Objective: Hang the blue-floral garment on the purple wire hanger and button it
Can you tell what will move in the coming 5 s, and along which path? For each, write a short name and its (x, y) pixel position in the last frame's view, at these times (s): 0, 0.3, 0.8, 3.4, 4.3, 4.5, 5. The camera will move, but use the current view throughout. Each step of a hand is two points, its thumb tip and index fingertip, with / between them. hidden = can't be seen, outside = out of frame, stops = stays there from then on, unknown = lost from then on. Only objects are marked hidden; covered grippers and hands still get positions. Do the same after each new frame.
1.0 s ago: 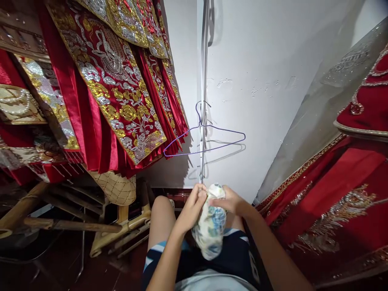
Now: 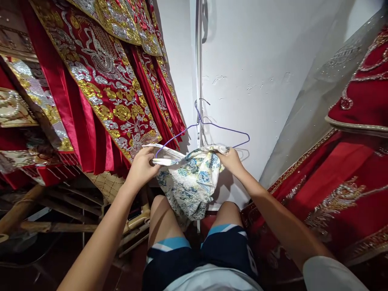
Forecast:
blue-floral garment: (190, 179) (188, 182) (192, 193) (200, 174) (196, 176) (201, 180) (199, 174)
left hand: (161, 164)/(156, 166) (167, 158)/(162, 160) (173, 141)/(172, 144) unknown
right hand: (215, 153)/(214, 153) (210, 156)/(210, 158) (214, 161)/(214, 164) (251, 132)/(249, 138) (241, 138)/(238, 143) (251, 157)/(252, 154) (203, 191)/(208, 199)

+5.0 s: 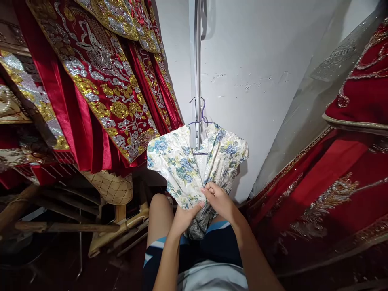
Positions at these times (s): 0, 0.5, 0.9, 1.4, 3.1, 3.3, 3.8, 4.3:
blue-floral garment: (197, 171) (191, 174) (201, 164) (198, 166) (204, 209) (205, 208) (198, 190) (192, 177)
purple wire hanger: (198, 133) (198, 133) (198, 133) (198, 133) (198, 133) (198, 133) (198, 133) (206, 136)
left hand: (203, 202)/(196, 186) (173, 193)/(164, 190) (203, 193)/(203, 197) (199, 187)/(200, 184) (207, 175)/(210, 178) (198, 182)/(197, 178) (180, 194)/(172, 198) (173, 143)/(173, 143)
right hand: (201, 189)/(206, 196) (206, 189)/(207, 197) (207, 173)/(208, 178) (208, 134)/(209, 137) (211, 180)/(203, 184) (202, 190)/(201, 189) (207, 149)/(206, 151) (214, 155)/(218, 160)

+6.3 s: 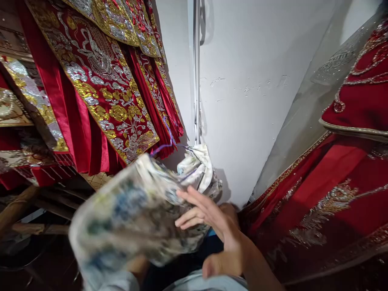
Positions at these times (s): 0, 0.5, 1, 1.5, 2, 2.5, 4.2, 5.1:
blue-floral garment: hidden hidden (192, 179) (194, 173) (194, 172) (195, 176) (200, 214) (191, 192)
right hand: (204, 249)/(190, 186) (207, 205)/(194, 199) (203, 192)/(206, 199) (194, 196)/(192, 205) (200, 135)/(198, 140) (193, 142)/(193, 149) (199, 191)/(193, 187) (215, 153)/(218, 158)

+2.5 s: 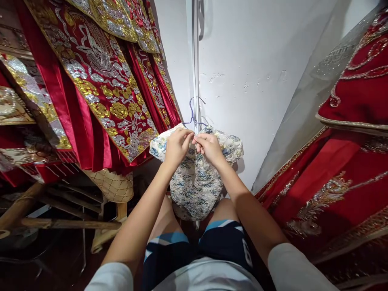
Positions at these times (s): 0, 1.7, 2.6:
blue-floral garment: (196, 171) (201, 207) (192, 187)
left hand: (193, 134)/(195, 135) (194, 173)/(197, 178) (163, 172)/(165, 172)
right hand: (193, 138)/(193, 145) (199, 185)/(193, 182) (215, 149)/(218, 154)

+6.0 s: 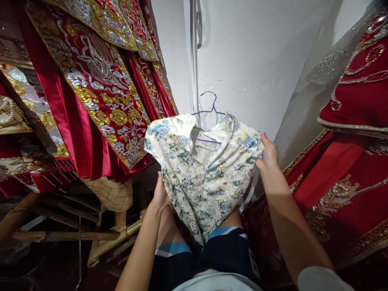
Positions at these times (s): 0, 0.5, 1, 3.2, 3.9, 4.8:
blue-floral garment: (203, 176) (201, 179) (187, 178) (209, 170) (208, 214) (189, 196)
purple wire hanger: (207, 123) (197, 138) stops
left hand: (171, 171)/(183, 172) (183, 188)/(179, 180) (188, 193)/(183, 184) (176, 171)/(176, 170) (206, 179)/(209, 181) (166, 179)/(165, 181)
right hand: (260, 131)/(257, 136) (246, 150)/(245, 147) (198, 187)/(201, 198) (216, 182)/(214, 190) (207, 191)/(202, 188) (210, 152)/(215, 157)

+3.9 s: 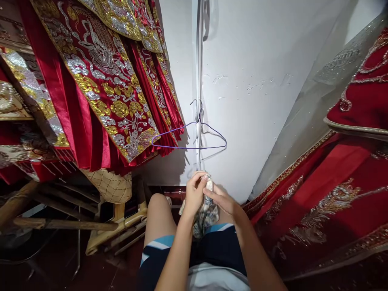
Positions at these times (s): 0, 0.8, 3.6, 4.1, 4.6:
blue-floral garment: (205, 210) (187, 192) hidden (188, 173) (191, 175)
left hand: (205, 176)/(207, 178) (164, 173)/(164, 175) unknown
right hand: (205, 188)/(201, 185) (210, 149)/(215, 155) (210, 202)/(194, 191) (207, 192)/(201, 200) (199, 192)/(200, 205)

